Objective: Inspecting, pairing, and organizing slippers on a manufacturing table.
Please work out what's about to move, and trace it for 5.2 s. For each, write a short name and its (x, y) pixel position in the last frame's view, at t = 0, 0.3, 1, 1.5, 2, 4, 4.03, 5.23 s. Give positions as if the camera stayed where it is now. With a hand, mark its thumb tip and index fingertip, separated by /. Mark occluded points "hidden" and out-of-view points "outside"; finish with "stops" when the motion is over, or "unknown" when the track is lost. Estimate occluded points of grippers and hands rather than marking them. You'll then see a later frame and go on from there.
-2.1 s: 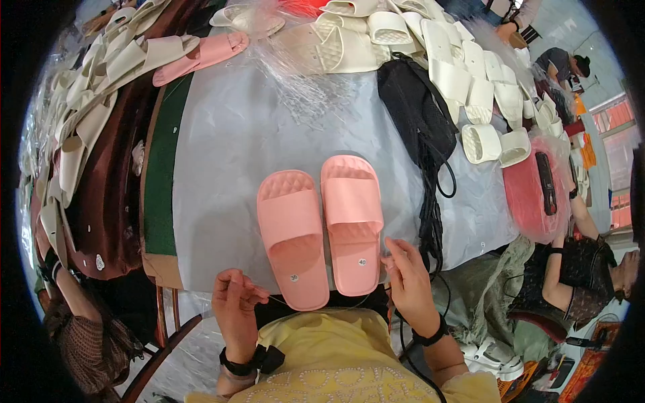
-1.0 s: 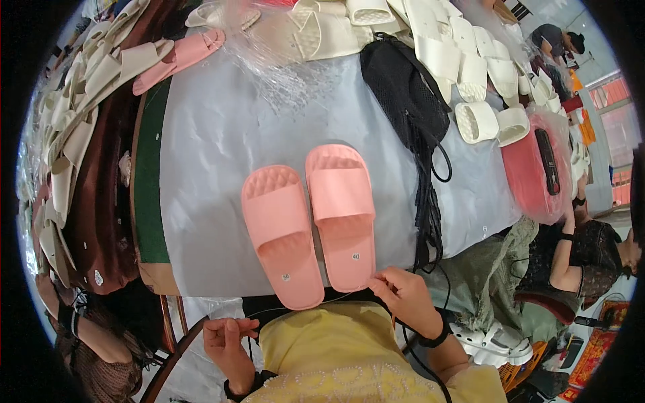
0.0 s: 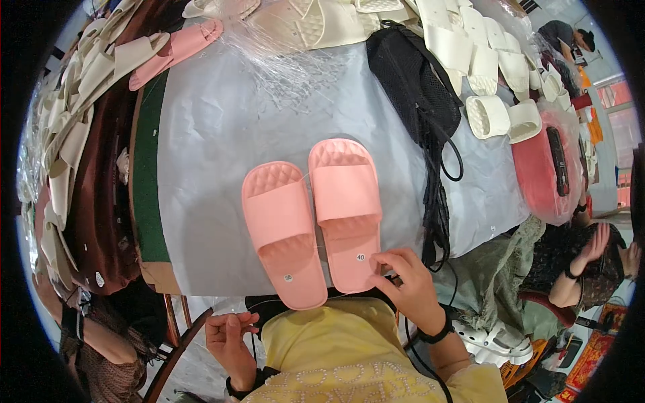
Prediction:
pink slide slipper, left foot: (282, 234) (282, 234) (282, 234) (282, 234) (282, 234) (285, 237) (285, 238) (296, 228)
thin clear plastic tie: (303, 297) (284, 299) (272, 299) (292, 275) (276, 230) hidden hidden (305, 148)
left hand: (228, 315)/(230, 317) (230, 315)/(232, 317) (232, 315)/(233, 315) (230, 306)/(232, 306) (242, 270)/(256, 267) (301, 236)/(303, 225) (301, 237)/(303, 225) (289, 153)/(298, 149)
right hand: (374, 279)/(379, 260) (377, 271)/(378, 257) (384, 263)/(386, 236) (371, 140)/(373, 135) (298, 165)/(300, 162) (282, 190)/(286, 187) (282, 188)/(286, 185) (317, 157)/(309, 154)

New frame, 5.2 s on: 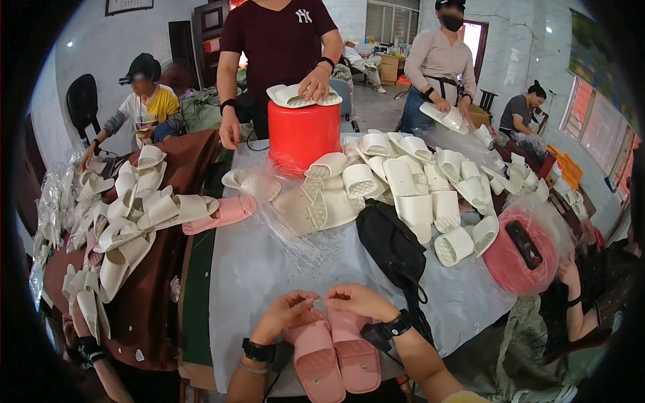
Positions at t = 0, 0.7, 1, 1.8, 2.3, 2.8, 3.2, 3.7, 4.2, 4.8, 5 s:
left hand: (311, 302)/(316, 299) (316, 305)/(319, 304) (313, 303)/(315, 302) (298, 301)/(297, 301) (303, 300)/(302, 300) (307, 303)/(305, 304) (307, 307)/(303, 308) (309, 305)/(308, 309) (312, 307)/(310, 312) (309, 305)/(307, 309) (307, 304)/(304, 308)

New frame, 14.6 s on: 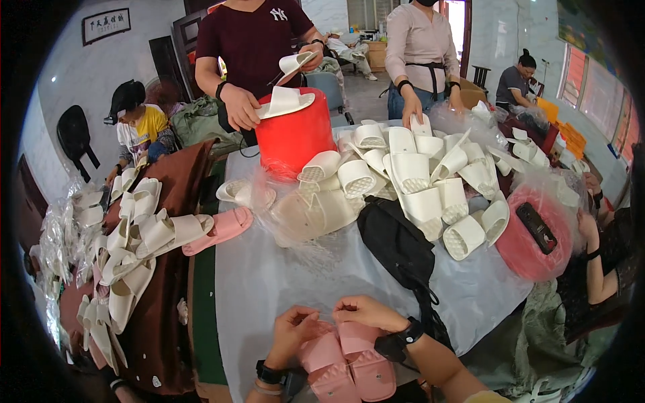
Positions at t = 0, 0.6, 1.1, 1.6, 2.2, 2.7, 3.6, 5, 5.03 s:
left hand: (314, 316)/(315, 316) (317, 319)/(317, 317) (312, 315)/(313, 316) (314, 316)/(315, 316) (311, 314)/(311, 314) (312, 315)/(313, 316) (313, 317)/(312, 318) (342, 402)/(348, 394) outside/(345, 397)
right hand: (337, 315)/(336, 316) (335, 316)/(334, 317) (335, 316)/(334, 317) (334, 315)/(333, 316) (334, 315)/(333, 315) (334, 314)/(333, 315) (335, 311)/(333, 314) outside outside

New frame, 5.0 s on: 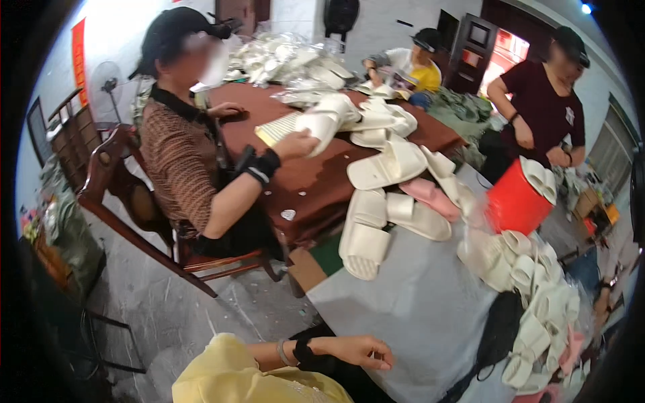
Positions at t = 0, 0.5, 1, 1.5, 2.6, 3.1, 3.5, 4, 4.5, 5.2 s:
white slide slipper: (363, 248) (363, 248) (366, 254) (388, 274) (441, 345) (413, 333) (405, 314) (385, 276) (396, 327) (394, 334)
white slide slipper: (368, 210) (368, 210) (372, 210) (417, 329) (439, 389) (431, 379) (412, 372) (451, 396) (433, 376) (431, 368)
left hand: (386, 368)/(390, 367) (386, 333)/(389, 330) (368, 261)/(379, 228) (395, 343)/(402, 315) (413, 366)/(425, 354) (336, 294)/(342, 272) (391, 337)/(389, 327) (381, 309)/(379, 305) (380, 339)/(388, 311) (386, 346)/(391, 318)
right hand: outside outside (420, 399)/(415, 388) (396, 393)/(427, 367) (431, 398)/(432, 382) (422, 391)/(423, 380) (405, 386)/(402, 372) (452, 391)/(461, 379) (407, 369)/(444, 352) (424, 370)/(443, 346)

